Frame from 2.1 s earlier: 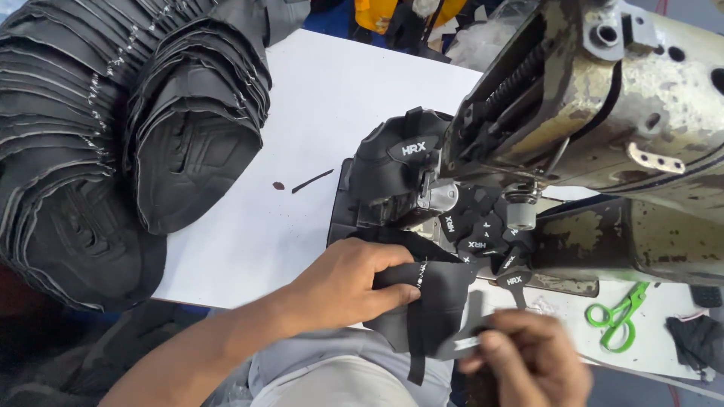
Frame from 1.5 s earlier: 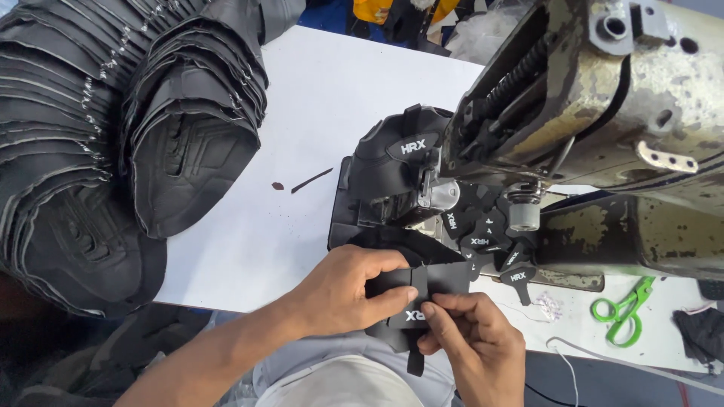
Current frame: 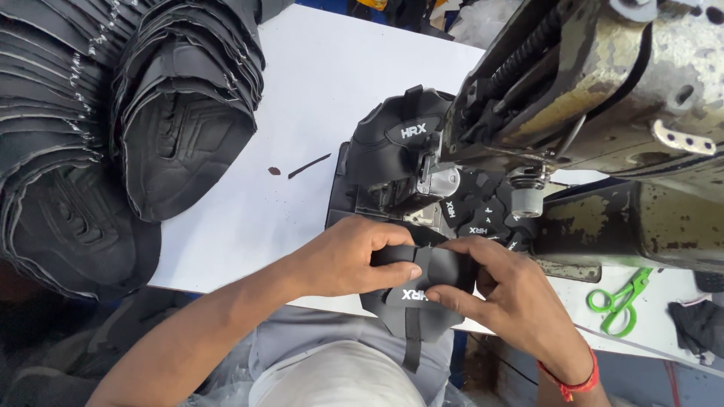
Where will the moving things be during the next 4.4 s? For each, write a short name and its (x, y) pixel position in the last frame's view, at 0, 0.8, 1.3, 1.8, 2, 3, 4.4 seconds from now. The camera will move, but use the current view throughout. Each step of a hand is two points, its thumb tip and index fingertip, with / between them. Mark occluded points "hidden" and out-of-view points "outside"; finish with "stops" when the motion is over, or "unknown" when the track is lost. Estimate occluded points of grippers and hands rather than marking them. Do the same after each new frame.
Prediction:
black shoe upper: (416, 285) (411, 284) (414, 276) (416, 226) (416, 210) (403, 185) (403, 182)
black HRX logo patch: (412, 295) (410, 292) (409, 287) (413, 228) (414, 211) (406, 179) (403, 155)
left hand: (414, 274)/(409, 265) (409, 271)/(402, 264) (409, 265)/(401, 258) (412, 203)/(397, 212) (411, 190)/(401, 197) (399, 160)/(404, 160) (401, 171)/(410, 136)
right hand: (429, 294)/(449, 244) (443, 289)/(456, 259) (433, 287)/(457, 243) (438, 226)/(455, 183) (438, 209)/(438, 180) (433, 182)/(437, 168) (438, 182)/(451, 176)

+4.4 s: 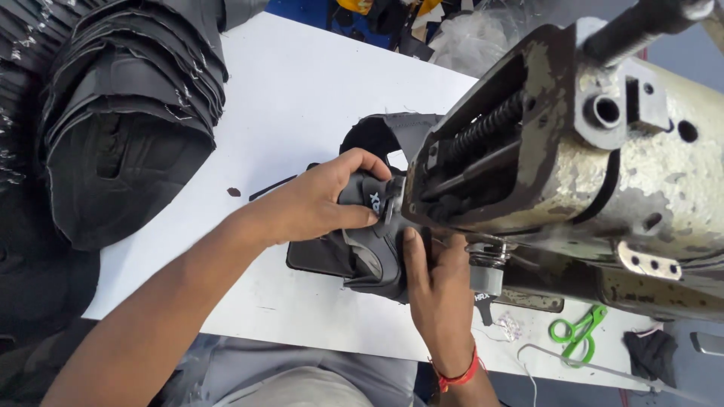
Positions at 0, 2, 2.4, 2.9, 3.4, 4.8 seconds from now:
black shoe upper: (390, 133) (390, 133) (319, 175) (298, 225) (321, 211) (287, 212)
black shoe upper: (376, 232) (374, 232) (376, 252) (382, 266) stops
black HRX logo patch: (376, 203) (373, 199) (370, 242) (383, 253) (383, 253) hidden
green-handled thread snips: (425, 292) (425, 292) (425, 292) (433, 316) (439, 334) (333, 299)
left hand: (374, 221)/(384, 182) (380, 163)/(357, 169) (355, 232)/(352, 245) (316, 202)/(286, 150) (307, 236)/(296, 195) (282, 271)/(309, 220)
right hand: (411, 232)/(426, 222) (471, 231)/(452, 205) (459, 265)/(462, 256) (427, 309)/(429, 297) (450, 348)/(452, 329) (344, 260)/(385, 271)

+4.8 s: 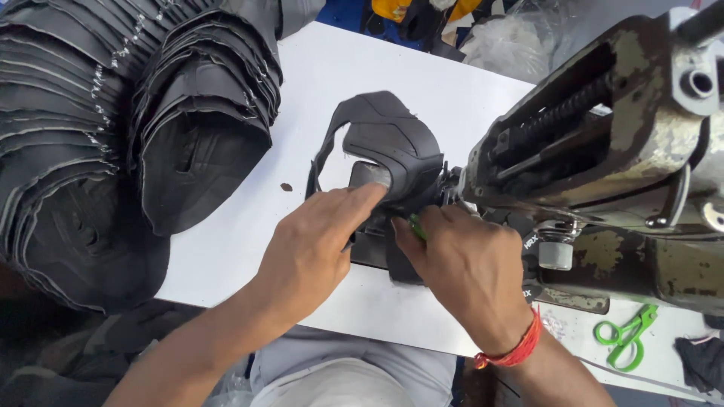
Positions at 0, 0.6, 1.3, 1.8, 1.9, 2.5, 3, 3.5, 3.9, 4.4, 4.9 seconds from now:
black shoe upper: (402, 243) (421, 235) (421, 225) (424, 227) (425, 228) (421, 230) (418, 225) (423, 227) (423, 223) (409, 222) (409, 219)
black HRX logo patch: hidden (428, 227) (427, 211) (433, 213) (433, 215) (430, 215) (429, 216) (432, 219) (429, 216) (418, 214) (419, 212)
green-handled thread snips: (416, 226) (523, 267) (485, 212) (472, 203) (475, 205) (491, 208) (489, 206) (493, 213) (504, 210) (480, 215) (487, 213)
left hand: (342, 233)/(373, 182) (408, 249)/(410, 185) (422, 217)/(415, 190) (434, 222)/(422, 189) (433, 229)/(422, 191) (418, 229)/(418, 189) (414, 209)/(425, 209) (430, 225)/(412, 225) (427, 222)/(417, 221) (413, 229)/(405, 229) (417, 226)/(401, 228)
right hand: (396, 227)/(433, 237) (504, 255)/(502, 242) (453, 237)/(458, 235) (464, 234)/(456, 223) (460, 235)/(455, 223) (460, 227)/(458, 220) (456, 227)/(455, 220) (465, 229)/(462, 227) (477, 224)/(476, 217) (443, 235)/(453, 211) (452, 224)/(449, 233)

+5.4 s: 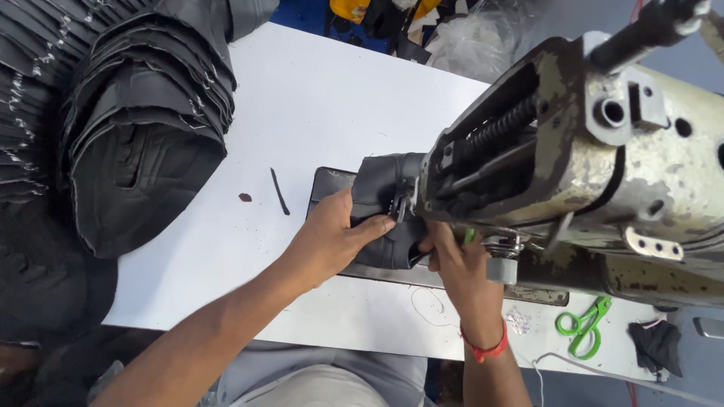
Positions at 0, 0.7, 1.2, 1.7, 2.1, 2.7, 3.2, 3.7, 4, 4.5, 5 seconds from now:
black shoe upper: (388, 211) (394, 216) (391, 196) (402, 197) (392, 197) (375, 224) (386, 227) (402, 223) (395, 216) (382, 200) (398, 175)
black HRX logo patch: (395, 211) (400, 220) (399, 186) (409, 186) (399, 188) (375, 221) (385, 220) (400, 223) (401, 210) (403, 187) (405, 162)
green-handled thread snips: (466, 235) (417, 320) (424, 278) (425, 286) (434, 283) (412, 298) (427, 283) (447, 262) (441, 259) (426, 274) (436, 294)
left hand: (395, 224)/(380, 219) (398, 236)/(387, 193) (396, 214)/(395, 170) (397, 207)/(392, 155) (387, 190)/(377, 207) (370, 187)/(372, 161) (385, 234)/(391, 195) (400, 231)/(404, 190) (394, 209)/(404, 174) (400, 182)/(416, 161) (423, 135)/(414, 138)
right hand: (431, 240)/(426, 216) (401, 295)/(405, 259) (424, 267)/(418, 224) (417, 267)/(418, 230) (425, 267)/(426, 231) (411, 272)/(406, 237) (435, 259)/(416, 228) (449, 239)/(434, 215) (450, 242)/(434, 217) (441, 254)/(430, 227) (429, 272)/(429, 252)

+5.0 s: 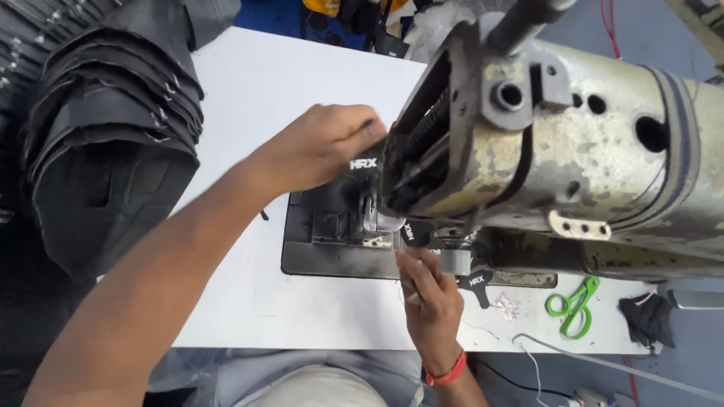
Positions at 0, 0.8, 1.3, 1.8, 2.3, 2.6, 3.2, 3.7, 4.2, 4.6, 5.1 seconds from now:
black shoe upper: (356, 179) (319, 192) stops
black HRX logo patch: (363, 164) (324, 179) stops
green-handled thread snips: (413, 294) (495, 237) (470, 306) (487, 371) (512, 327) (515, 381) (453, 346) (455, 343) (473, 331) (436, 305) (432, 306)
black shoe upper: hidden (119, 182) (249, 295) (352, 387) (390, 328) (385, 330) (393, 319) (392, 317) (380, 322) (369, 331) (367, 330)
black HRX logo patch: hidden (433, 272) (428, 287) (454, 379) (472, 302) (450, 342) (385, 331) (384, 331) (376, 321) (374, 326) (373, 328)
left hand: (381, 135)/(375, 138) (111, 232)/(46, 209) (201, 285)/(170, 249) outside/(324, 389) (364, 366)/(362, 314) (377, 334)/(369, 298) (376, 327)/(374, 299) (379, 326)/(377, 302) (372, 306)/(367, 288) (365, 316)/(360, 300) (359, 325)/(365, 302)
right hand: (406, 271)/(403, 251) (481, 236)/(484, 234) (438, 298)/(448, 283) (456, 377)/(455, 373) (472, 322)/(477, 315) (470, 352)/(479, 341) (403, 337)/(416, 331) (401, 337)/(424, 341) (427, 311)/(445, 291) (384, 324)/(408, 284) (378, 325)/(416, 291)

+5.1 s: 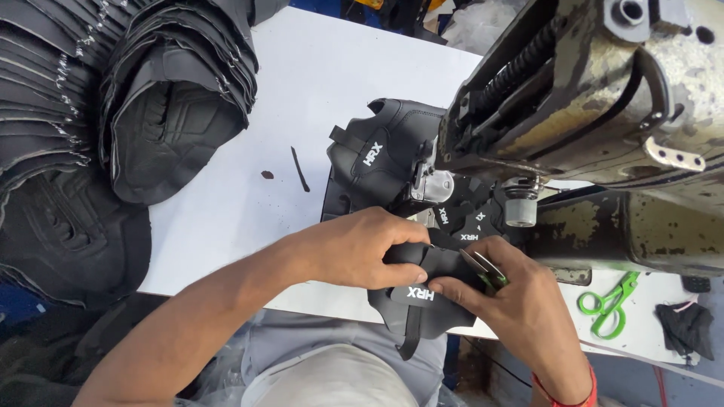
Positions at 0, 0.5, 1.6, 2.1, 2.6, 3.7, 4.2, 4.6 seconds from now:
green-handled thread snips: (485, 270) (486, 271) (483, 211) hidden hidden hidden (461, 207) (476, 192)
black shoe upper: (421, 288) (422, 285) (416, 237) (420, 218) (422, 200) (419, 191) (405, 192) (410, 181)
black HRX logo patch: (420, 293) (420, 290) (411, 239) (415, 218) (415, 200) (411, 184) (395, 167) (404, 156)
left hand: (417, 279)/(419, 262) (421, 273)/(413, 266) (413, 216)/(402, 215) (413, 195)/(411, 199) (413, 185)/(407, 183) (418, 189)/(400, 157) (402, 178)/(403, 135) (412, 171)/(413, 133)
right hand: (431, 285)/(467, 257) (433, 282)/(468, 257) (438, 237)/(468, 198) (442, 212)/(448, 188) (471, 191)/(458, 179) (442, 190)/(442, 177) (433, 214)/(440, 201) (462, 185)/(448, 165)

